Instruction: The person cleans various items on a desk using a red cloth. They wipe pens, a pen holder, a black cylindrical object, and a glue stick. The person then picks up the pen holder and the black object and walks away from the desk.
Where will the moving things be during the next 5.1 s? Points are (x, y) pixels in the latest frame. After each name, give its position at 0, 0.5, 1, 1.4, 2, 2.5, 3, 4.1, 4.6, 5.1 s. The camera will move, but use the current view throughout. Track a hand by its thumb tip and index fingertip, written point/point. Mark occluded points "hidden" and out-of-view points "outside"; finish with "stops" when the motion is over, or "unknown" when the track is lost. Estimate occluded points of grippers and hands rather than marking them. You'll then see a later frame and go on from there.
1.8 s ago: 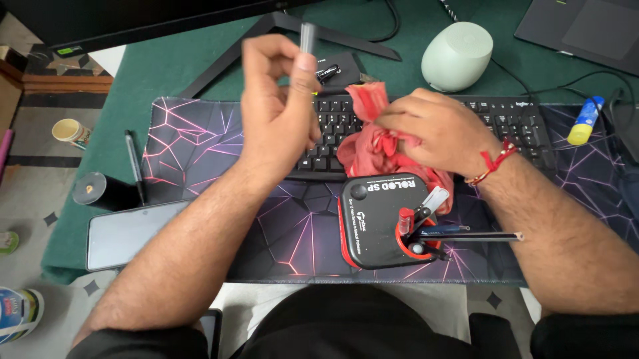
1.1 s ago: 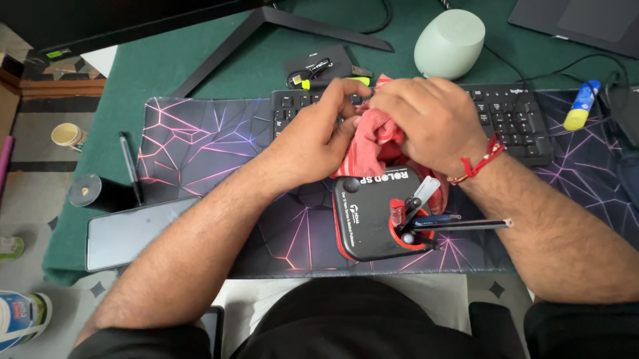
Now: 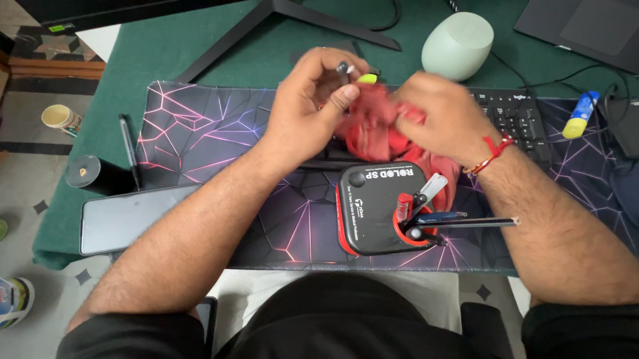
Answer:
red striped cloth: (379, 128) (367, 83) (396, 91) (371, 112) (369, 136) (381, 106) (381, 118) (398, 100) (377, 113) (368, 118)
thick black pen: (344, 74) (362, 103) (311, 59) (337, 76) (357, 95) (342, 88) (345, 71) (364, 100) (365, 102) (350, 79)
left hand: (356, 90)/(355, 73) (372, 118)/(363, 106) (322, 64)/(314, 56) (347, 83)/(344, 78) (356, 105)/(360, 86) (343, 87)/(339, 73) (345, 83)/(342, 71) (358, 104)/(350, 101) (361, 110)/(361, 98) (348, 83)/(354, 67)
right hand: (398, 118)/(396, 102) (379, 132)/(381, 108) (402, 95)/(403, 79) (379, 124)/(373, 106) (368, 129)/(372, 100) (403, 92)/(401, 58) (379, 102)/(390, 96) (405, 95)/(402, 77) (390, 104)/(385, 88) (376, 123)/(381, 84)

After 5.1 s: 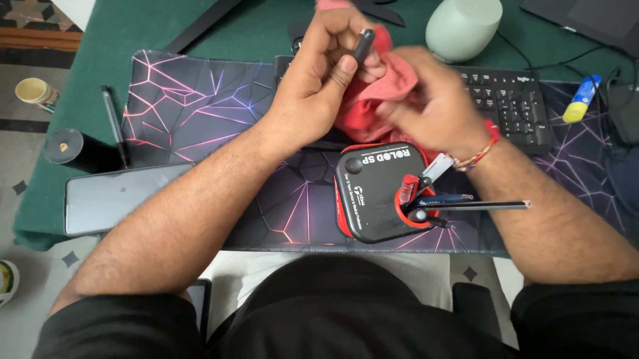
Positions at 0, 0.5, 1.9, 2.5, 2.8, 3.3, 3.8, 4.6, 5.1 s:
red striped cloth: (374, 98) (360, 115) (360, 75) (374, 79) (376, 76) (378, 95) (383, 82) (403, 68) (405, 86)
thick black pen: (359, 52) (356, 58) (430, 179) hidden hidden hidden hidden hidden hidden
slim gray pen with black cap: (116, 126) (116, 126) (116, 126) (116, 126) (116, 126) (169, 41) (415, 53) outside (419, 23)
left hand: (357, 56)/(365, 37) (352, 39)/(351, 8) (477, 213)/(482, 198) (205, 53)/(177, 24) (133, 85)/(108, 56) (158, 11)/(155, 11) (376, 82)/(368, 65) (312, 10)/(283, 4) (376, 91)/(388, 64)
right hand: (383, 103)/(391, 60) (374, 119)/(366, 101) (391, 102)/(380, 80) (394, 97)/(389, 74) (395, 93)/(391, 71) (391, 92)/(395, 74) (371, 117)/(375, 53) (437, 37)/(437, 30) (406, 62)/(400, 46)

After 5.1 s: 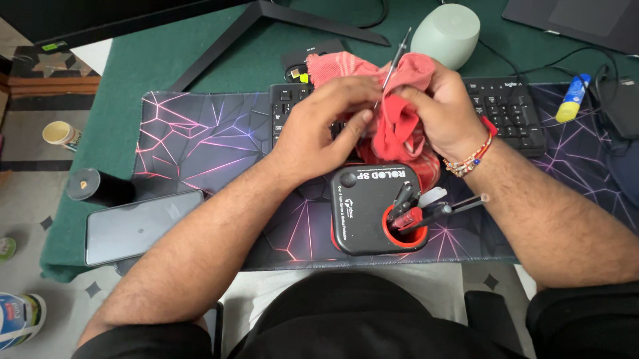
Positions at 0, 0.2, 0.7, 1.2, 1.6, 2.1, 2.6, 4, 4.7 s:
red striped cloth: (397, 110) (390, 112) (353, 101) (345, 112) (368, 121) (359, 79) (366, 113) (372, 109) (398, 95)
slim gray pen with black cap: (393, 68) (375, 79) (377, 108) (276, 66) (346, 92) (335, 84) (322, 76) hidden (367, 162)
left hand: (370, 119)/(377, 96) (363, 116)/(365, 83) (374, 124)/(376, 100) (262, 59)/(265, 67) (347, 89)/(328, 89) (332, 97)/(332, 87) (322, 71)/(317, 71) (343, 116)/(345, 118) (362, 162)/(352, 129)
right hand: (396, 90)/(389, 76) (381, 111)/(388, 70) (376, 124)/(370, 102) (367, 123)/(372, 100) (360, 137)/(361, 104) (376, 112)/(361, 103) (361, 135)/(353, 97) (361, 123)/(367, 84) (426, 59)/(434, 48)

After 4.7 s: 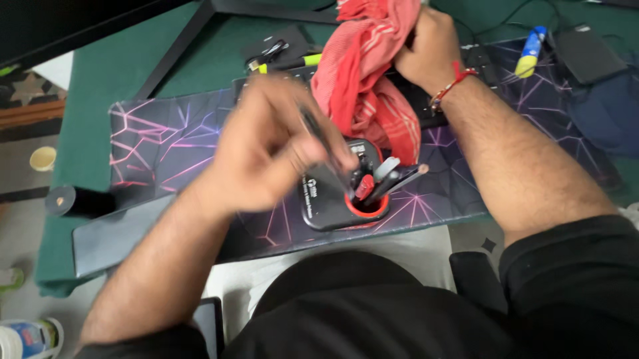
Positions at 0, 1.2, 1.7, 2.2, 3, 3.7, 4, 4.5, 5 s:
red striped cloth: (364, 75) (349, 79) (339, 87) (342, 80) (336, 90) (322, 100) (336, 99) (360, 107) (332, 108)
black cylindrical cup: (78, 202) (78, 202) (78, 202) (163, 145) (272, 71) (292, 88) (297, 85) (304, 82) (310, 79)
left hand: (318, 151)/(305, 117) (364, 184)/(340, 116) (294, 200)/(290, 160) (77, 176)/outside (286, 93)/(259, 48) (289, 103)/(296, 59) (308, 107)/(307, 67) (313, 102)/(320, 67) (259, 133)/(245, 62)
right hand: (388, 35)/(394, 23) (371, 45)/(376, 34) (365, 83)/(353, 61) (361, 79)/(357, 60) (349, 109)/(338, 69) (341, 112)/(318, 87) (340, 115)/(330, 80) (348, 122)/(332, 94) (347, 110)/(331, 80)

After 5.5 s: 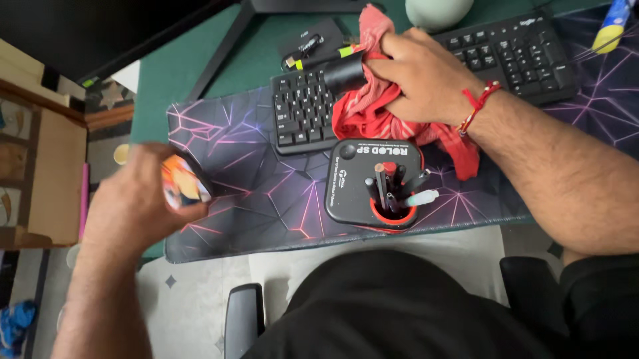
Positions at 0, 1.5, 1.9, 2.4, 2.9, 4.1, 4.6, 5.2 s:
red striped cloth: (377, 108) (379, 102) (366, 110) (361, 110) (368, 104) (365, 71) (374, 103) (377, 107)
black cylindrical cup: (345, 73) (352, 69) (345, 67) (339, 99) (327, 87) (322, 54) (336, 86) (336, 75)
smartphone in dark case: (185, 182) (227, 91) stops
left hand: (202, 207)/(168, 157) (361, 86)/(354, 37) (352, 100)/(350, 43) (339, 83)/(335, 69) (355, 111)/(335, 57) (327, 76)/(327, 40) (346, 106)/(343, 59) (330, 91)/(331, 55)
right hand: (388, 100)/(372, 75) (389, 98)/(375, 68) (383, 113)/(366, 93) (378, 120)/(376, 105) (387, 111)/(367, 79) (379, 100)/(343, 68) (391, 106)/(367, 74) (394, 102)/(380, 75)

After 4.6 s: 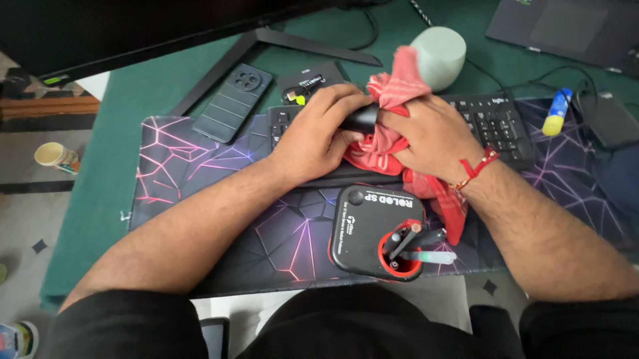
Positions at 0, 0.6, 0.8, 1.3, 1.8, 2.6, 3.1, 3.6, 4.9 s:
red striped cloth: (387, 140) (390, 144) (453, 141) (622, 184) (516, 187) (516, 187) (516, 187) (556, 169) (439, 170)
black and red pen holder: (377, 232) (377, 232) (377, 232) (377, 232) (377, 232) (209, 168) (165, 164) stops
black cylindrical cup: (359, 119) (362, 109) (331, 75) (345, 104) (246, 139) (79, 198) (53, 251) hidden (377, 181)
left hand: (358, 138)/(368, 97) (346, 122)/(359, 91) (340, 90)/(322, 60) (347, 118)/(326, 81) (223, 72)/(214, 63) (45, 211)/(38, 191) (46, 235)/(33, 223) unknown
right hand: (392, 146)/(377, 114) (397, 142)/(388, 117) (467, 111)/(474, 105) outside (441, 274)/(454, 188) (237, 215)/(230, 131) (248, 220)/(224, 151) (548, 182)/(564, 152) (429, 138)/(432, 122)

